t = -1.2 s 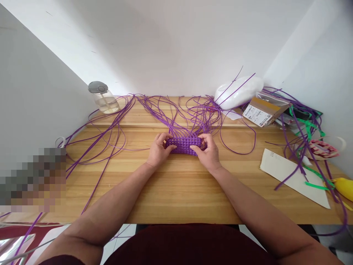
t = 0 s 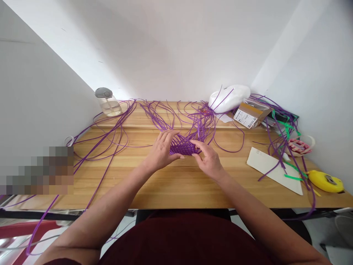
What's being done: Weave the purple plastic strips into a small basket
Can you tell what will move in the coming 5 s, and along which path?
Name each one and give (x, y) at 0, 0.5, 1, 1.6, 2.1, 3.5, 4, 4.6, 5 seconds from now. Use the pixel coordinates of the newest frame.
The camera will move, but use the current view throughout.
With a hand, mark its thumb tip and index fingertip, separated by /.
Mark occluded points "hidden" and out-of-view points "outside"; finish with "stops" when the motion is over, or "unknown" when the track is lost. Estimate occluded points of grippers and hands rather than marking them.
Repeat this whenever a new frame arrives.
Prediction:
purple woven basket: (184, 146) (185, 150) (186, 151) (189, 155) (189, 164) (192, 160) (189, 159) (188, 160) (186, 162)
left hand: (183, 155)/(181, 134) (192, 143)/(187, 139) (186, 145)/(177, 143) (184, 146)/(179, 155) (186, 162)/(182, 161) (184, 153)/(182, 158) (179, 147)/(177, 154) (178, 151)/(176, 155) (181, 160)/(179, 163)
right hand: (195, 153)/(190, 140) (203, 157)/(204, 151) (188, 154)/(191, 151) (199, 158)/(205, 146) (188, 166)/(185, 153) (147, 81)/(149, 87) (195, 137)/(196, 141) (191, 151)/(190, 145) (186, 162)/(180, 156)

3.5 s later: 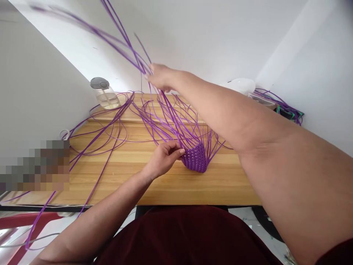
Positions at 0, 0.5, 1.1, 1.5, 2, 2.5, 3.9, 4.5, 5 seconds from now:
purple woven basket: (195, 157) (191, 156) (191, 157) (189, 159) (195, 156) (189, 155) (187, 156) stops
single purple plastic strip: (236, 150) (236, 150) (236, 150) (236, 150) (236, 150) (233, 151) (219, 156) (203, 175) (203, 163)
left hand: (187, 150)/(184, 155) (182, 144)/(179, 151) (181, 148)/(178, 152) (184, 158)/(181, 160) (183, 155)/(178, 155) (176, 151)/(172, 152) (99, 145)/(104, 146) (172, 180)/(171, 177) (156, 169)/(155, 169)
right hand: (147, 71)/(149, 78) (198, 134)/(198, 137) (194, 148)/(193, 142) (189, 160)/(183, 153) (221, 160)/(218, 159) (232, 151)/(230, 152) (255, 154)/(253, 155) (187, 177)/(177, 176) (219, 157)/(216, 162)

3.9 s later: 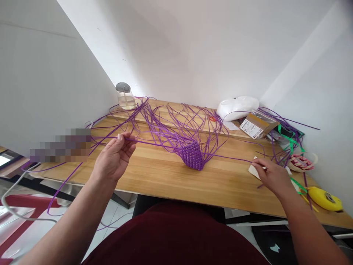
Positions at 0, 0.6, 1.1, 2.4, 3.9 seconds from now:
single purple plastic strip: (221, 157) (206, 168) (206, 159) (211, 152) (200, 134)
left hand: (124, 133)/(127, 135) (180, 169)/(177, 169) (165, 161)/(163, 162) (181, 146)/(182, 147) (178, 145)/(178, 145)
right hand: (254, 163)/(252, 165) (192, 171)/(182, 171) (221, 157)/(218, 162) (191, 150)/(187, 142) (182, 146)/(179, 139)

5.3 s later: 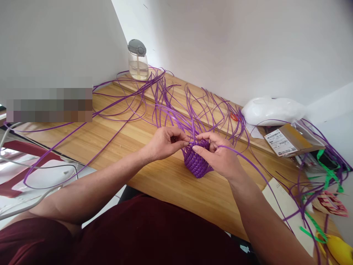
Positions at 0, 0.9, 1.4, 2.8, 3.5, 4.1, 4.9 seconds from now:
purple woven basket: (197, 159) (198, 161) (197, 162) (198, 163) (199, 163) (196, 163) (200, 169)
single purple plastic strip: (227, 147) (227, 147) (226, 147) (226, 152) (226, 143) (228, 148) (218, 167)
left hand: (190, 144)/(189, 144) (189, 144)/(189, 145) (192, 146)/(191, 145) (193, 147)/(193, 146) (197, 151)/(190, 149) (199, 153)/(193, 149) (198, 166)/(194, 164)
right hand: (195, 146)/(195, 139) (193, 147)/(195, 143) (192, 146)/(194, 143) (193, 148)/(194, 141) (192, 138)/(194, 141) (196, 140)/(197, 141) (209, 175)/(209, 174)

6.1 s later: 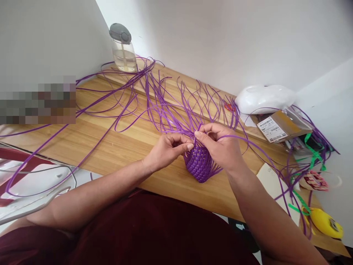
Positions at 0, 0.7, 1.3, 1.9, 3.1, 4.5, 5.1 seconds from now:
purple woven basket: (199, 161) (201, 167) (203, 165) (201, 165) (202, 166) (202, 167) (188, 136)
single purple plastic strip: (232, 136) (228, 158) (233, 138) (235, 137) (240, 132) (239, 129) (236, 123)
left hand: (198, 148)/(192, 149) (193, 149)/(187, 147) (196, 149)/(194, 148) (197, 146)/(196, 147) (203, 152)/(196, 150) (200, 154)/(194, 150) (189, 122)/(182, 121)
right hand: (195, 133)/(197, 135) (193, 149)/(198, 151) (195, 139)/(200, 147) (195, 135)/(200, 143) (193, 131)/(197, 137) (191, 130)/(194, 135) (233, 112)/(238, 112)

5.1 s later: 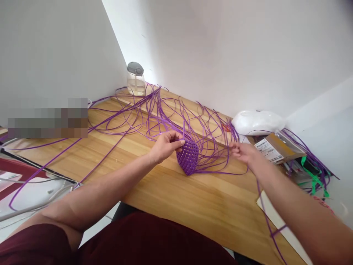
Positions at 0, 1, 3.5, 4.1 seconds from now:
purple woven basket: (188, 156) (195, 161) (196, 164) (196, 165)
single purple plastic strip: (232, 144) (235, 138) (234, 128) (225, 139)
left hand: (189, 143)/(183, 142) (192, 150)/(188, 148) (189, 151)/(183, 151) (190, 152)/(184, 152)
right hand: (229, 134)/(233, 135) (195, 140)/(193, 140) (271, 132)/(278, 136) (197, 148)/(195, 148)

